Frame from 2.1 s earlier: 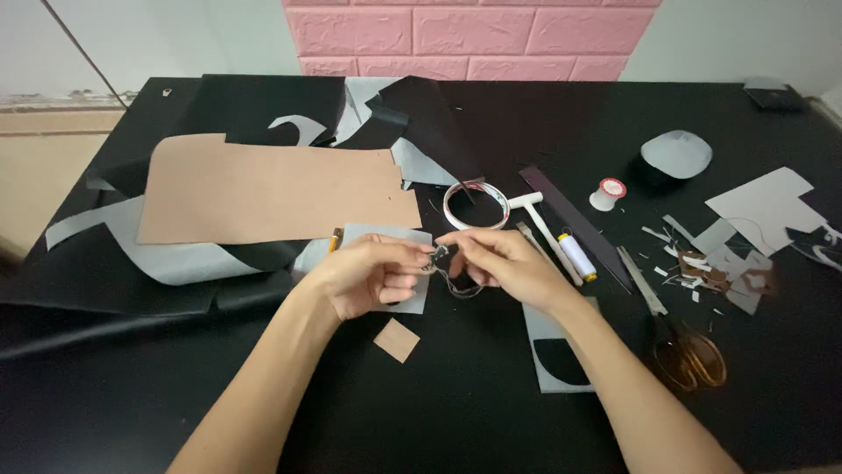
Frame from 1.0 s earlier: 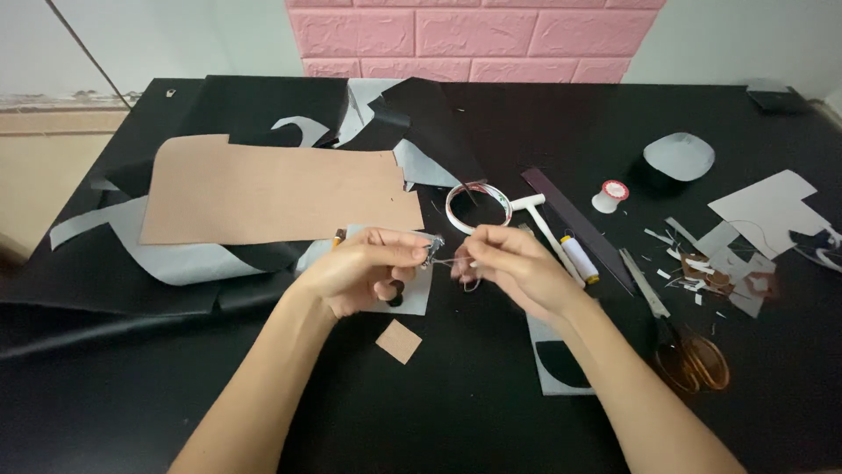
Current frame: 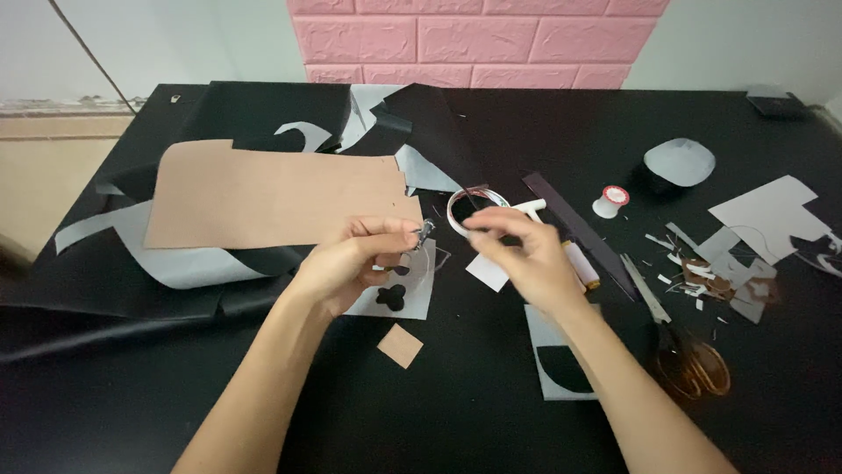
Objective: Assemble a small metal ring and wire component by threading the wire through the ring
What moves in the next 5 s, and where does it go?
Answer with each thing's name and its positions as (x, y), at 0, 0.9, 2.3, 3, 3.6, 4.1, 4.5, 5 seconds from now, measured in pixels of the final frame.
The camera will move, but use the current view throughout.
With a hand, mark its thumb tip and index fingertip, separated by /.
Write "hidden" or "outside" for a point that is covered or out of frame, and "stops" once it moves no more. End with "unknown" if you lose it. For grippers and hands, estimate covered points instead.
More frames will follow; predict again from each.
small metal ring clasp with leather tab: (422, 236) (443, 278) (444, 249) (451, 270) (433, 241) (393, 203) (397, 211) (439, 230)
thin wire-like thread with needle: (443, 257) (445, 311) (452, 274) (459, 285) (450, 253) (446, 246) (448, 266) (454, 279)
left hand: (416, 244)/(424, 236) (441, 274)/(442, 270) (442, 257)/(442, 243) (444, 272)/(448, 262) (430, 252)/(431, 241) (385, 215)/(387, 195) (392, 223)/(394, 213) (443, 245)/(439, 233)
right hand: (472, 240)/(469, 222) (448, 296)/(448, 286) (449, 259)/(448, 254) (450, 254)/(454, 260) (481, 230)/(481, 234) (506, 213)/(502, 219) (491, 225)/(484, 227) (467, 253)/(461, 250)

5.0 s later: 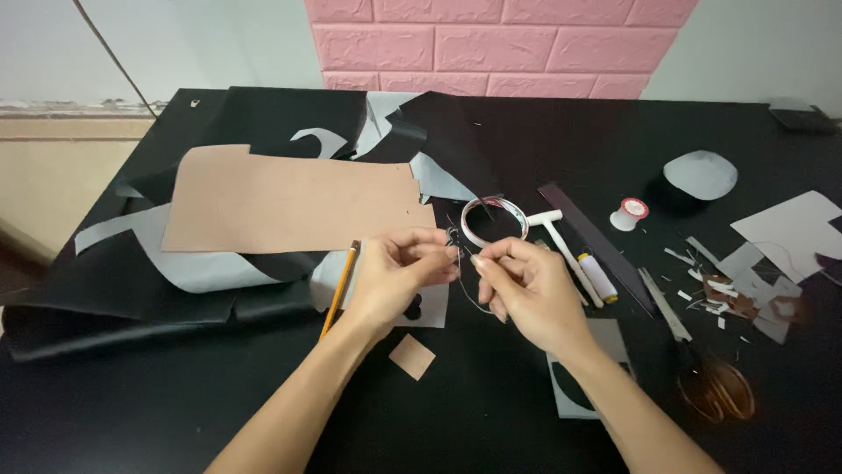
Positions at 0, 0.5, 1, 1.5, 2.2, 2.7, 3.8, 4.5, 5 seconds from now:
small metal ring clasp with leather tab: (453, 240) (455, 244) (454, 243) (455, 243) (456, 243) (458, 243) (477, 270) (475, 245) (463, 253)
left hand: (456, 256)/(452, 243) (464, 254)/(456, 244) (462, 253)/(456, 243) (463, 251)/(456, 242) (464, 253)/(456, 244) (465, 252)/(457, 242) (458, 268)/(477, 276) (473, 262)/(463, 239) (455, 258)/(465, 248)
right hand: (481, 265)/(475, 261) (477, 265)/(467, 260) (477, 266)/(467, 258) (473, 266)/(461, 260) (475, 263)/(465, 260) (476, 263)/(466, 258) (491, 264)/(480, 281) (490, 252)/(477, 254) (482, 261)/(470, 260)

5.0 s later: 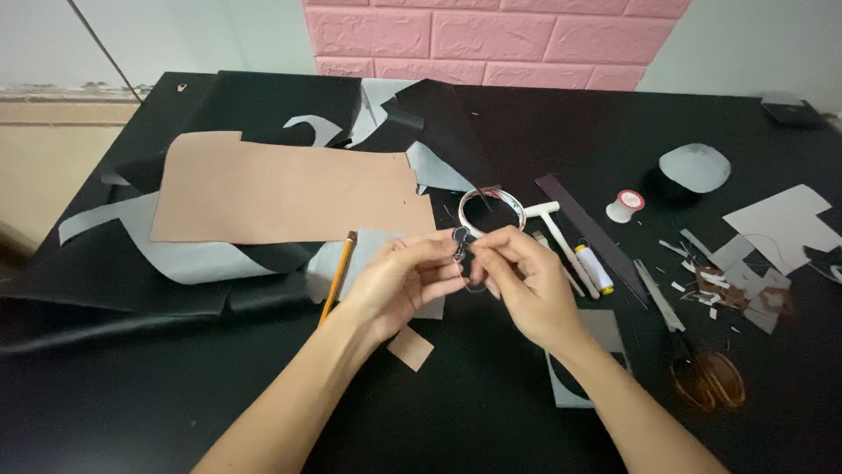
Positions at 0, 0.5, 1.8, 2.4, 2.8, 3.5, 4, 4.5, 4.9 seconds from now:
small metal ring clasp with leather tab: (462, 244) (462, 252) (458, 273) stops
thin wire-like thread with needle: (475, 286) (472, 293) (462, 312) (463, 312) (464, 311) (463, 313) (464, 312) (464, 302) (466, 304)
left hand: (454, 249)/(463, 239) (456, 254)/(471, 252) (460, 277)/(458, 273) (462, 277)/(463, 277) (464, 275)/(461, 275) (461, 278)/(462, 273) (462, 282)/(462, 280) (452, 275)/(453, 273) (455, 277)/(453, 282)
right hand: (481, 252)/(470, 251) (478, 257)/(469, 262) (471, 280)/(462, 272) (470, 280)/(460, 272) (471, 278)/(457, 271) (472, 280)/(458, 271) (471, 285)/(461, 270) (469, 279)/(457, 267) (462, 275)/(453, 268)

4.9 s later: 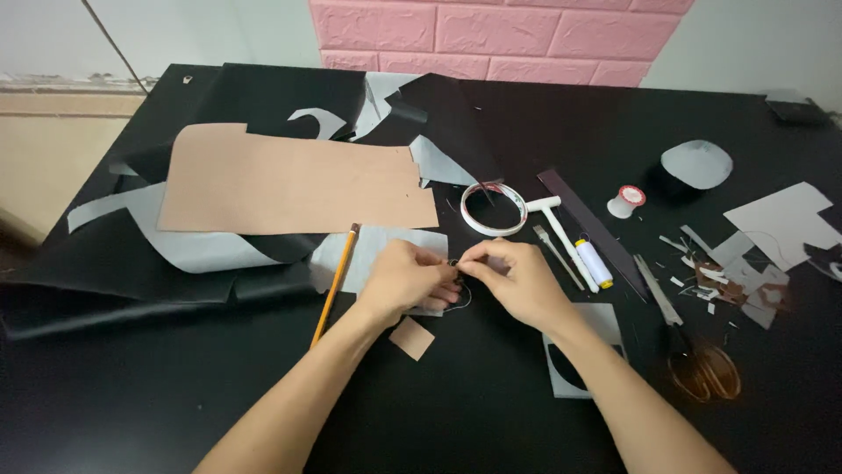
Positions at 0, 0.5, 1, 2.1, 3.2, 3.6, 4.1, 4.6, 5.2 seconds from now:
small metal ring clasp with leather tab: (455, 270) (460, 259) (458, 257) (463, 257) (431, 219) (454, 232) (457, 235) stops
thin wire-like thread with needle: (467, 296) (461, 290) (467, 282) (480, 249) (481, 243) (473, 269) (471, 276) stops
left hand: (457, 269)/(455, 275) (460, 257)/(458, 261) (458, 256)/(453, 255) (459, 255)/(460, 260) (436, 219)/(433, 221) (457, 231)/(455, 225) (461, 238)/(456, 225) stops
right hand: (464, 267)/(455, 261) (474, 246)/(469, 245) (506, 219)/(499, 231) (520, 211)/(519, 223) (520, 219)/(516, 221) (490, 249)/(472, 243) (482, 250)/(465, 250) stops

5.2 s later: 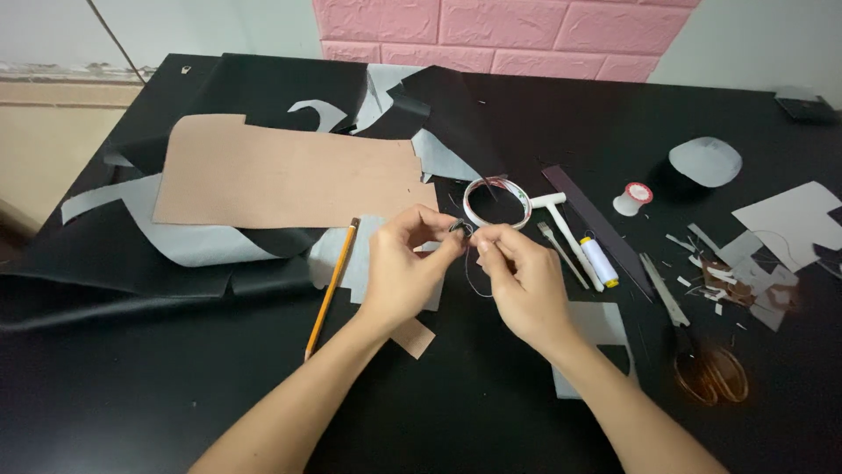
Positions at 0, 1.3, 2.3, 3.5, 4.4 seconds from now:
small metal ring clasp with leather tab: (462, 232) (478, 239) (449, 215) (467, 236) (466, 238)
thin wire-like thread with needle: (470, 276) (472, 283) (468, 238) (481, 248) (475, 253)
left hand: (463, 236)/(456, 227) (462, 247)/(475, 233) (442, 216)/(449, 227) (461, 241)/(465, 236) (458, 235)/(463, 240)
right hand: (484, 244)/(466, 243) (493, 238)/(479, 256) (504, 232)/(491, 237) (480, 245)/(466, 233) (467, 251)/(456, 230)

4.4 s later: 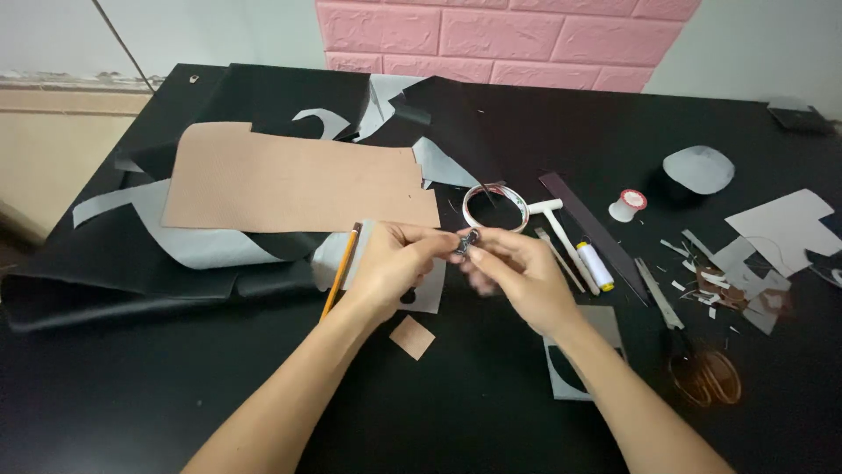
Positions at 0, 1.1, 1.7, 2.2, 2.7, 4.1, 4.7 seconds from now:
small metal ring clasp with leather tab: (467, 242) (458, 238) (465, 243) (462, 239) (454, 240) (448, 222) (453, 226)
thin wire-like thread with needle: (476, 257) (481, 230) (472, 254) (479, 239) (473, 243) (555, 197) (506, 248)
left hand: (460, 239)/(464, 244) (450, 238)/(456, 244) (452, 248)/(462, 249) (455, 240)/(465, 247) (445, 238)/(453, 245) (452, 226)/(462, 216) (453, 231)/(452, 223)
right hand: (468, 255)/(457, 235) (514, 231)/(508, 225) (459, 264)/(450, 256) (497, 239)/(487, 254) (495, 240)/(482, 234) (672, 169)/(682, 148) (519, 227)/(513, 216)

